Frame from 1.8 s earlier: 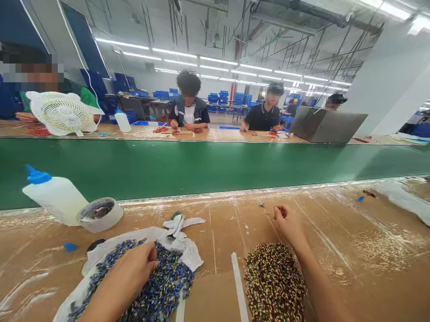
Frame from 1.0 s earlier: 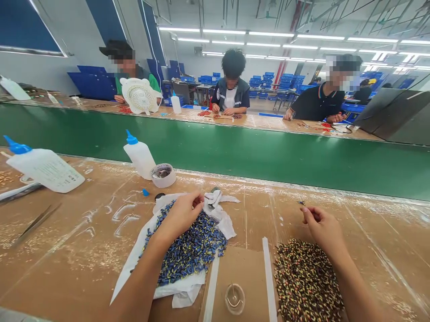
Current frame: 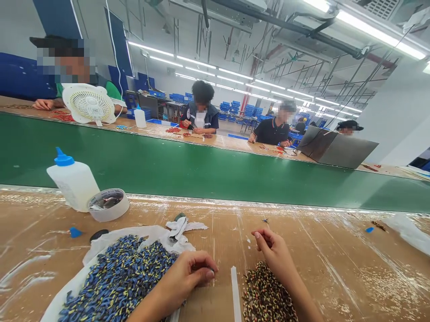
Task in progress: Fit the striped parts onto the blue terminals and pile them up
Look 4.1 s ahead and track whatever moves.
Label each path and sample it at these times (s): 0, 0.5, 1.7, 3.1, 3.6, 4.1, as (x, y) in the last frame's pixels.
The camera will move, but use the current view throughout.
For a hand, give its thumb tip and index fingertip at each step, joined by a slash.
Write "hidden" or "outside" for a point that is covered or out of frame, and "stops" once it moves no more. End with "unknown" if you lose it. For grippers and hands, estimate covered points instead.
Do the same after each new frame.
thin wooden toothpick: hidden hidden hidden (219, 308) (228, 269) (228, 269)
small blue terminal: (216, 271) (214, 276) hidden (219, 279) stops
left hand: (218, 272)/(217, 276) (218, 273)/(213, 273) (215, 267)/(210, 266) (220, 281)/(222, 280) (223, 285)/(223, 286) (224, 287)/(223, 288)
right hand: (255, 233)/(251, 237) (255, 235)/(250, 237) outside (223, 293)/(224, 299) (233, 264)/(233, 267) (232, 265)/(232, 269)

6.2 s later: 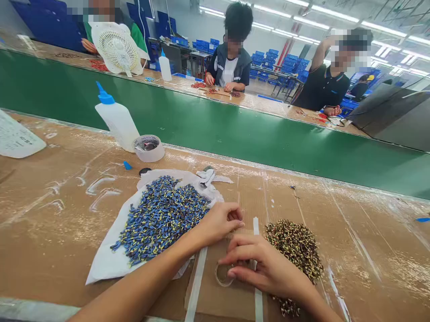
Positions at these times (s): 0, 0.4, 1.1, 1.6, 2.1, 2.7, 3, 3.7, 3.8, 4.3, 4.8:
thin wooden toothpick: (236, 247) (222, 266) stops
small blue terminal: hidden hidden hidden (236, 203) (235, 205) (238, 213) (237, 214) (241, 215) (241, 216) (240, 223) (236, 224)
small brown and yellow striped part: hidden hidden hidden (259, 205) (250, 204) (243, 213) (241, 213) (245, 213) (245, 213) (243, 220) (238, 221)
left hand: (244, 225)/(242, 224) (241, 221)/(239, 221) (236, 209)/(233, 214) (235, 204)/(234, 207) (235, 207)/(240, 208) (239, 213)/(246, 212) (238, 215)/(243, 221) (237, 216)/(240, 222) (236, 216)/(240, 223) (234, 221)/(234, 229) (234, 221)/(231, 229)
right hand: (228, 278)/(217, 270) (277, 219)/(273, 222) (267, 224)/(257, 221) (265, 209)/(257, 206) (251, 208)/(246, 207) (245, 216)/(239, 213) (244, 216)/(239, 214) (245, 217)/(244, 219) (245, 216)/(245, 219) (243, 223)/(243, 227) (240, 224)/(241, 225)

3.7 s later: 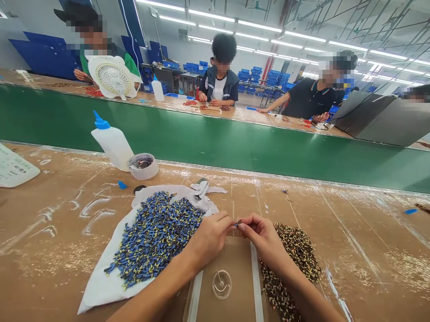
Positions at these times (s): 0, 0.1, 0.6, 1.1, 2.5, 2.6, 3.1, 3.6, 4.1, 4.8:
small blue terminal: (236, 224) (236, 225) (235, 233) (232, 234) (231, 223) (232, 224) (232, 228) (233, 228) (236, 228) (236, 235)
small brown and yellow striped part: (239, 222) (239, 222) (238, 229) (234, 230) (234, 220) (234, 221) (234, 225) (235, 224) (238, 223) (238, 231)
left hand: (232, 226)/(236, 231) (231, 225)/(236, 232) (230, 231)/(230, 239) (229, 231)/(227, 240) (233, 224)/(225, 239) (233, 224)/(225, 239) (230, 230)/(229, 243) (230, 230)/(232, 243) (232, 231)/(236, 243) (230, 240)/(231, 248)
right hand: (239, 225)/(239, 227) (239, 225)/(240, 228) (239, 232)/(239, 236) (236, 233)/(237, 234) (236, 222)/(236, 224) (236, 222)/(236, 224) (234, 224)/(238, 232) (235, 224)/(238, 233) (238, 224)/(239, 232) (237, 230)/(241, 241)

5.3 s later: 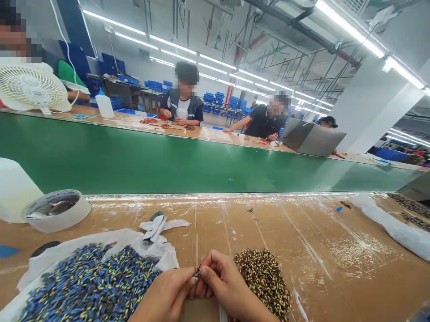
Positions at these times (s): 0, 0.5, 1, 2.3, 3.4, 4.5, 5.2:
small blue terminal: (196, 276) (194, 282) (196, 282) hidden (261, 223) stops
small brown and yellow striped part: (199, 271) (196, 276) (199, 277) hidden (261, 221) stops
small blue terminal: hidden hidden hidden hidden hidden (157, 258) (171, 275)
left hand: (198, 280)/(194, 302) (196, 282)/(194, 304) (192, 291)/(195, 309) (151, 276)/(148, 283) (138, 264)/(136, 272) (151, 259)/(157, 265) (171, 278)/(172, 282)
right hand: (199, 269)/(201, 277) (198, 274)/(202, 282) (197, 278)/(202, 290) (245, 222)/(245, 219) (237, 230)/(232, 233) (234, 233)/(229, 237) (232, 237)/(226, 241)

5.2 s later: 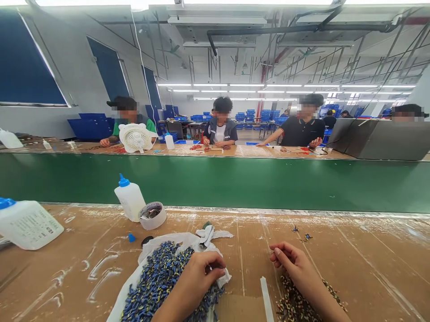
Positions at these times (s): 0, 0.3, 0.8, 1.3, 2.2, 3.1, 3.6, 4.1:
thin wooden toothpick: hidden hidden hidden hidden hidden hidden outside (259, 276)
small blue terminal: (224, 269) (233, 277) (243, 289) (243, 289) (241, 281) (241, 285) (244, 290) (251, 288)
left hand: (224, 271)/(226, 275) (233, 285)/(235, 280) (245, 293)/(242, 289) (243, 297)/(245, 294) (243, 291)/(242, 288) (244, 292)/(243, 290) (244, 293)/(246, 290) (252, 295)/(253, 294)
right hand: (275, 247)/(270, 252) (263, 280)/(263, 291) outside outside outside outside outside (264, 272)/(265, 270)

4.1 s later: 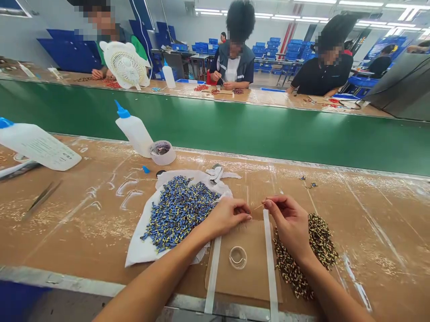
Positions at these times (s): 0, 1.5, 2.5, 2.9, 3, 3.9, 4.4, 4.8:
thin wooden toothpick: (259, 207) (253, 211) (233, 253) stops
small blue terminal: (251, 214) (249, 216) (248, 210) (239, 202) (236, 201) (236, 196) (243, 199) (249, 202)
small brown and yellow striped part: hidden hidden hidden hidden hidden hidden (260, 191) (254, 199)
left hand: (251, 218)/(252, 218) (251, 219)/(252, 220) (249, 212)/(248, 212) (240, 204)/(237, 204) (237, 203)/(235, 202) (236, 196)/(235, 197) (243, 200)/(248, 200) (249, 204)/(252, 209)
right hand: (267, 204)/(267, 202) (257, 211)/(256, 212) (285, 204)/(278, 205) (283, 208)/(280, 210) (281, 205)/(278, 208) (287, 199)/(281, 201) (264, 192)/(261, 191) (258, 200)/(255, 199)

